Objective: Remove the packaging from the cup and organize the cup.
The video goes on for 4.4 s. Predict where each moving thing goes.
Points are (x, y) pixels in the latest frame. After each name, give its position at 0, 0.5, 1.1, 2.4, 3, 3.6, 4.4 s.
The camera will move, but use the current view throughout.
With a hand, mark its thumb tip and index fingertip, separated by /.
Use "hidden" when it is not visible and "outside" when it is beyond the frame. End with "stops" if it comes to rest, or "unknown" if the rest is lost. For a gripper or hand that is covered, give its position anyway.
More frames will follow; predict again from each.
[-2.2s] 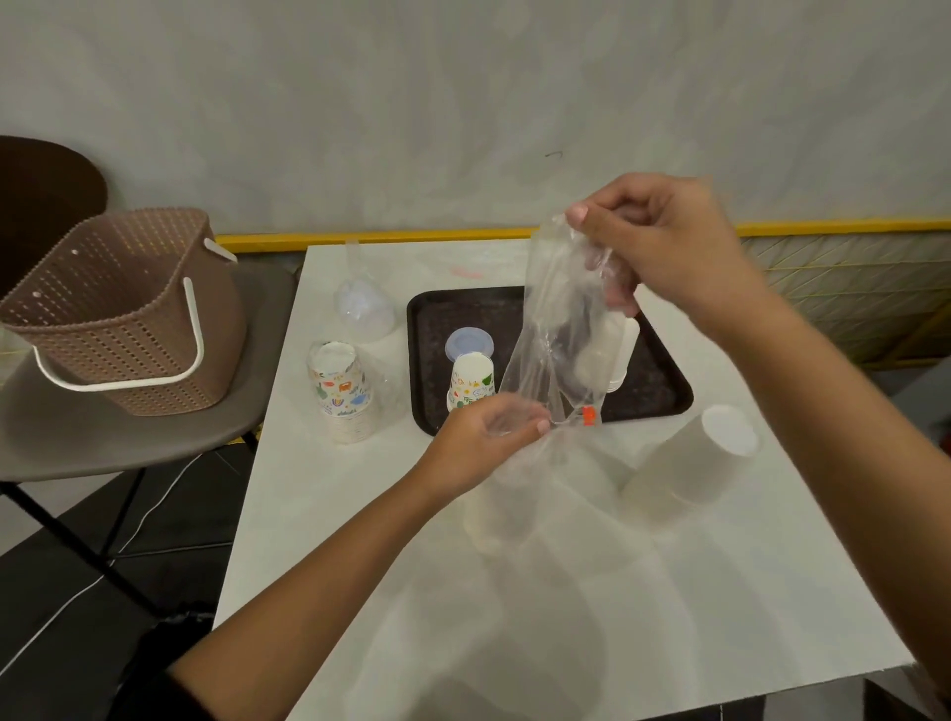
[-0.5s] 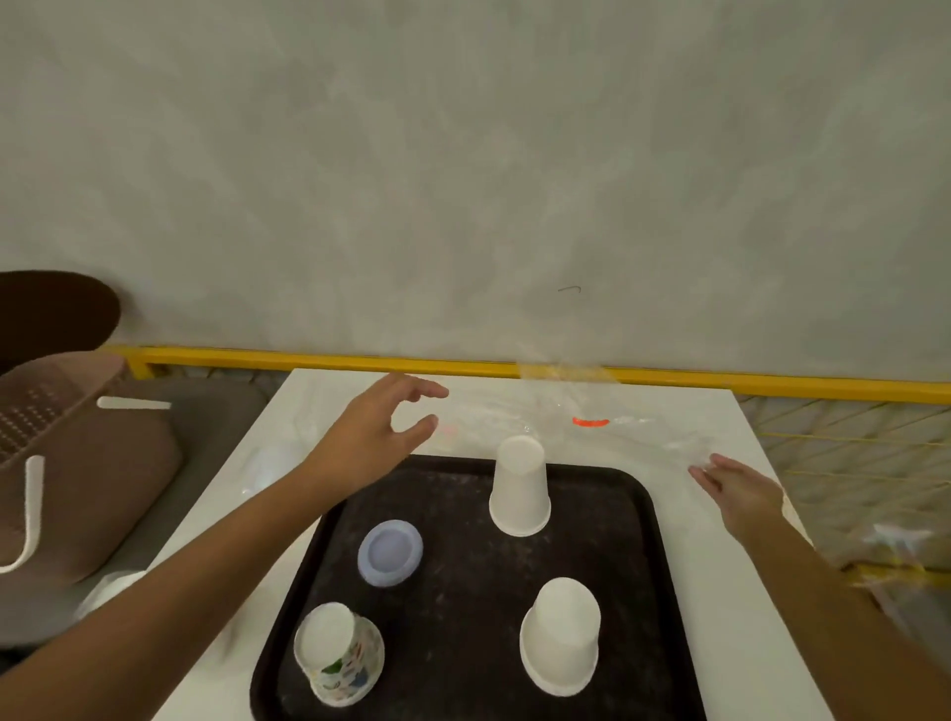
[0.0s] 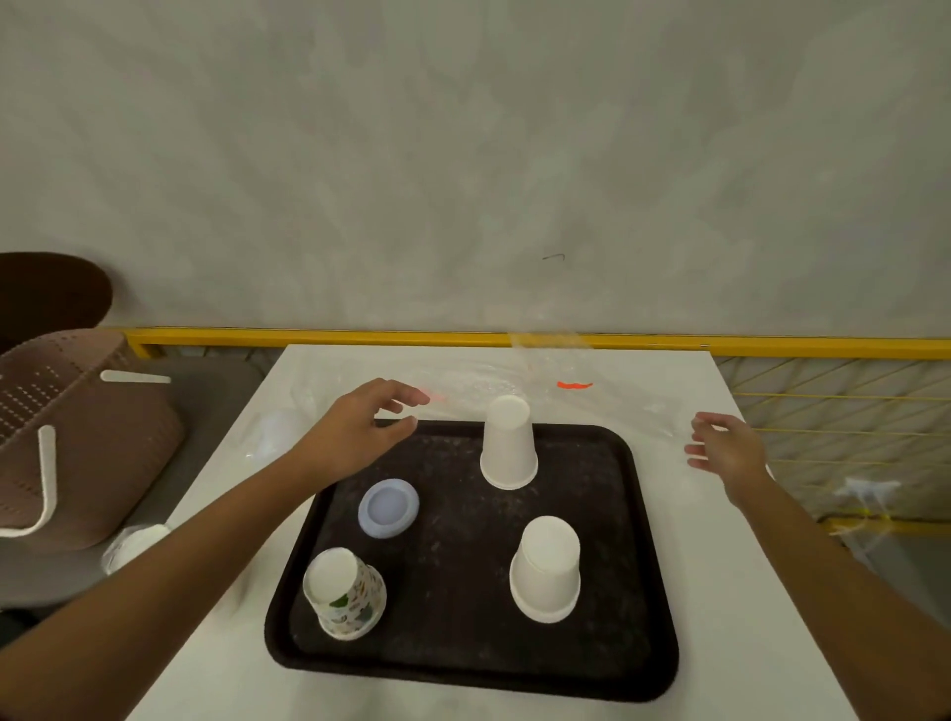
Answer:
stack of patterned paper cups: (143, 553) (143, 553) (156, 587) (11, 704) outside outside outside
clear plastic cup sleeve: (204, 579) (204, 579) (214, 571) (119, 622) (69, 618) (76, 597) outside
left hand: (417, 413)/(429, 396) (273, 455)/(291, 438) (169, 593)/(180, 497) outside/(61, 636) outside outside outside/(43, 604)
right hand: (694, 422)/(691, 417) (603, 393)/(595, 384) (199, 502)/(179, 491) outside (73, 675)/(28, 704) (142, 570)/(159, 576) outside

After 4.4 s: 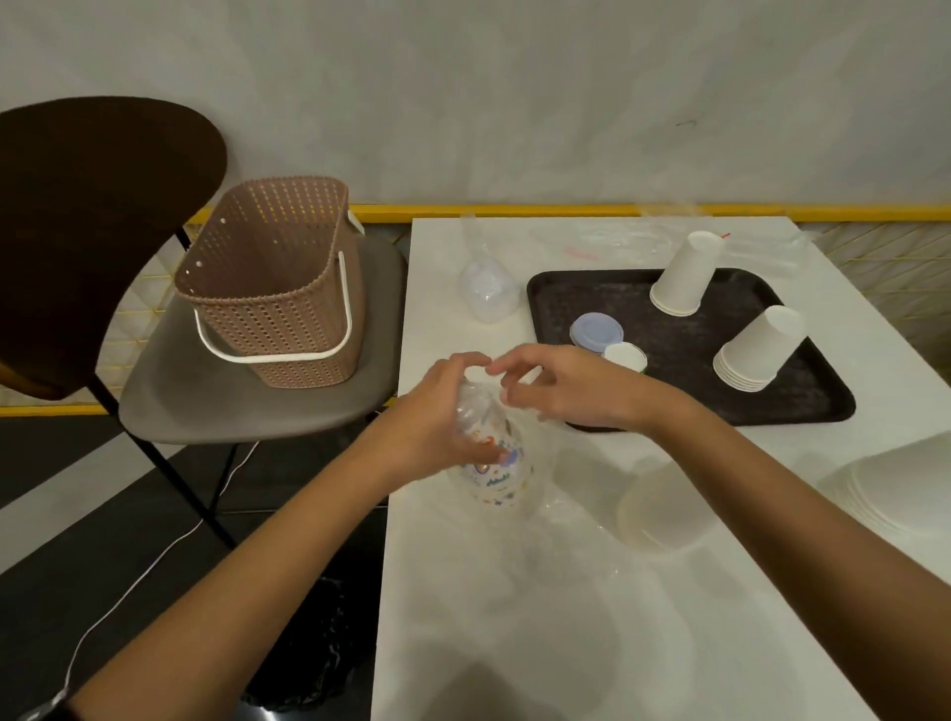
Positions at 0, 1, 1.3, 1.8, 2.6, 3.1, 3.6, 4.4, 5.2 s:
stack of patterned paper cups: (490, 450) (524, 440) (548, 488) (575, 521) (562, 488) stops
clear plastic cup sleeve: (502, 468) (544, 416) (578, 403) (652, 366) (685, 257) (599, 260) (585, 160) (541, 203) (529, 227)
left hand: (515, 450)/(493, 356) (559, 475)/(532, 405) (562, 475)/(549, 421) (616, 517)/(615, 448) (596, 369)/(596, 360) (482, 301)/(484, 294) (451, 174)/(428, 101) (464, 264)/(457, 230) (509, 296)/(471, 250)
right hand: (492, 390)/(476, 368) (524, 326)/(537, 343) (562, 284)/(575, 311) (629, 245)/(646, 273) outside (722, 202)/(720, 204) (725, 146)/(730, 148) (619, 205)/(616, 199) (601, 224)/(611, 215)

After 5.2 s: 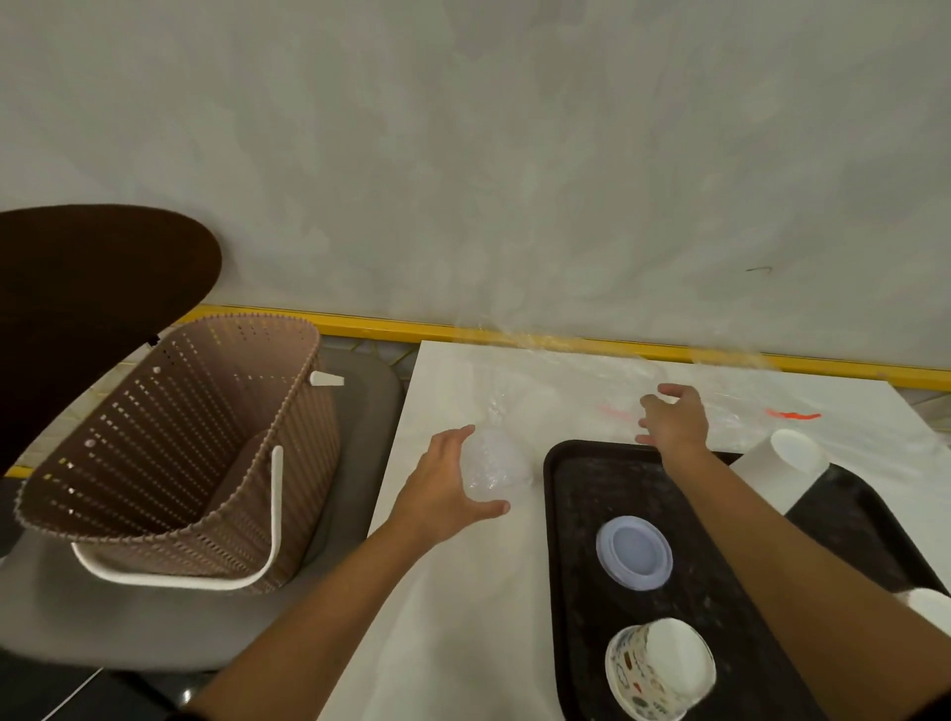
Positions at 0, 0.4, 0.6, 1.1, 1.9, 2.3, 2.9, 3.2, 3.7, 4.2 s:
stack of translucent plastic lids: (493, 465) (498, 480) (500, 517) (510, 509) (882, 709) outside outside outside outside outside
clear plastic lid bag: (495, 453) (500, 469) (501, 510) (539, 545) outside outside outside outside outside outside
left hand: (513, 501)/(472, 421) (507, 506)/(472, 444) (499, 524)/(459, 470) (452, 565)/(479, 490) outside/(839, 531) unknown
right hand: (648, 401)/(661, 387) (620, 436)/(618, 418) (592, 461)/(586, 443) (624, 612)/(606, 489) outside outside outside outside unknown

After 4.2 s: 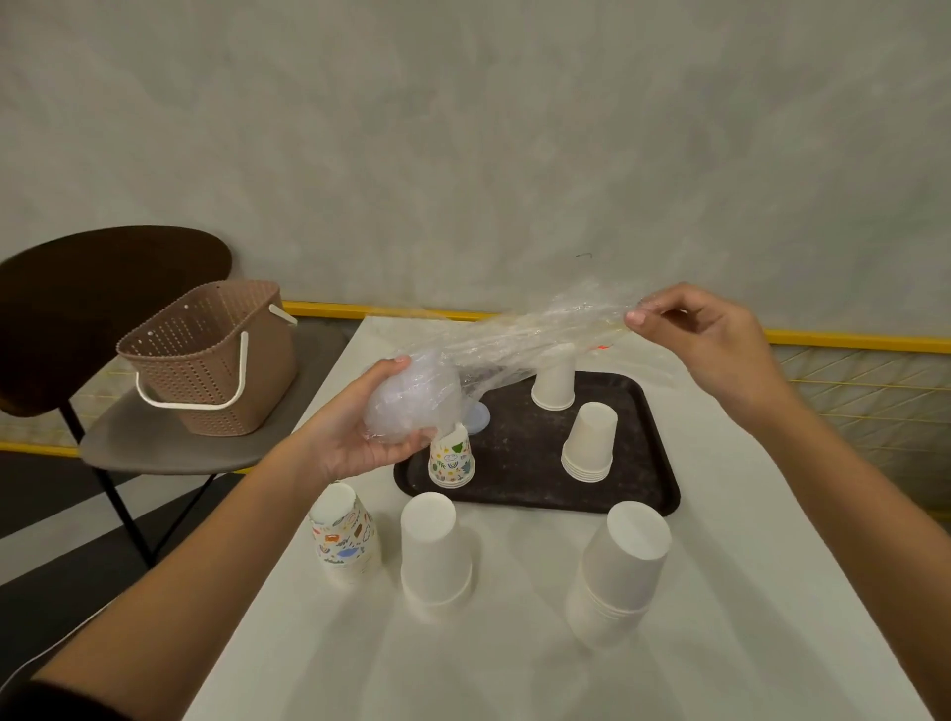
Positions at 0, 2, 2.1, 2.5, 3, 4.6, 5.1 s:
stack of translucent plastic lids: (415, 398) hidden hidden hidden (163, 427) (310, 412) (241, 423)
clear plastic lid bag: (502, 352) (289, 421) (254, 418) (187, 446) (179, 428) (311, 409) (250, 412)
right hand: (624, 315)/(641, 317) (328, 415)/(343, 391) (279, 420)/(308, 395) (210, 444)/(244, 424) (227, 412)/(251, 411) (368, 440)/(373, 423) (236, 443)/(246, 392)

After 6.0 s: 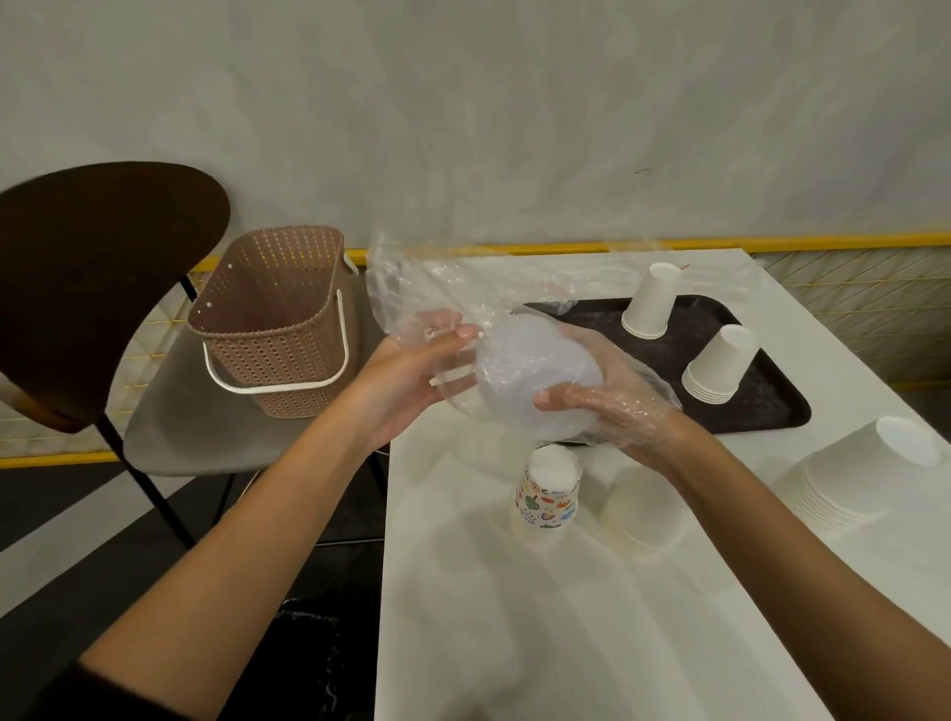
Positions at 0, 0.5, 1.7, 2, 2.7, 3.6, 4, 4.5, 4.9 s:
stack of translucent plastic lids: (535, 375) (626, 354) (695, 451) (691, 461) (693, 483) (709, 475) stops
clear plastic lid bag: (498, 349) (539, 321) (525, 325) (534, 332) (540, 327) (558, 319) (593, 302) (533, 269) (582, 242)
left hand: (480, 329)/(471, 313) (516, 298)/(509, 293) (520, 296)/(521, 290) (532, 302)/(531, 295) (541, 302)/(538, 292) (552, 289)/(547, 275) (582, 260)/(579, 249) (473, 254)/(470, 258) (506, 235)/(494, 228)
right hand: (520, 398)/(532, 327) (609, 371)/(631, 300) (675, 474)/(699, 410) (678, 545)/(696, 459) (673, 555)/(690, 479) (743, 455)/(739, 457) (747, 299)/(752, 232) (684, 302)/(640, 268) (726, 251)/(690, 221)

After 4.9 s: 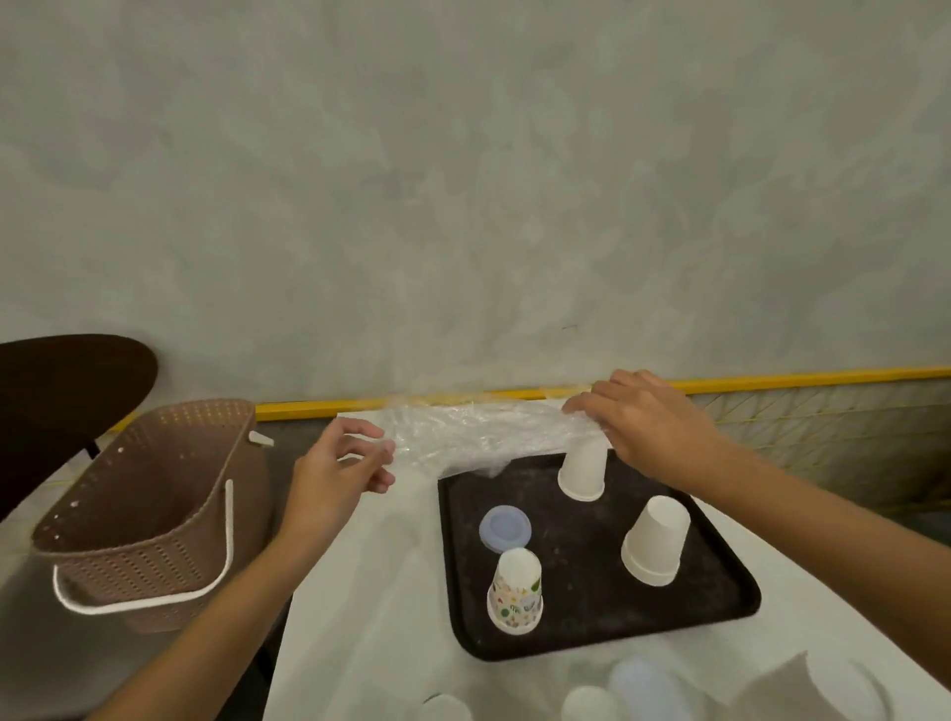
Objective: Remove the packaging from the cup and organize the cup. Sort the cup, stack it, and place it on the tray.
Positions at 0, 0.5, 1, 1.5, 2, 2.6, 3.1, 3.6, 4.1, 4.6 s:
clear plastic lid bag: (483, 431) (680, 358) (714, 457) stops
short stack of white paper cups: (832, 690) (832, 690) (832, 690) (832, 690) (832, 690) (832, 690) (824, 703) (836, 698) (904, 649) (820, 526)
left hand: (391, 439)/(377, 433) (549, 378)/(554, 368) (577, 426)/(584, 418) (584, 442)/(592, 436) (608, 465)/(623, 458) (804, 688)/(804, 634) outside/(817, 633) outside/(839, 637) outside/(906, 573) (864, 555)/(824, 476)
right hand: (620, 448)/(579, 421) (735, 372)/(717, 350) (764, 508)/(745, 479) (737, 477)/(742, 483) (756, 465)/(751, 469) (871, 675)/(853, 642) outside/(817, 663) outside/(831, 668) outside/(892, 608) (813, 576)/(822, 490)

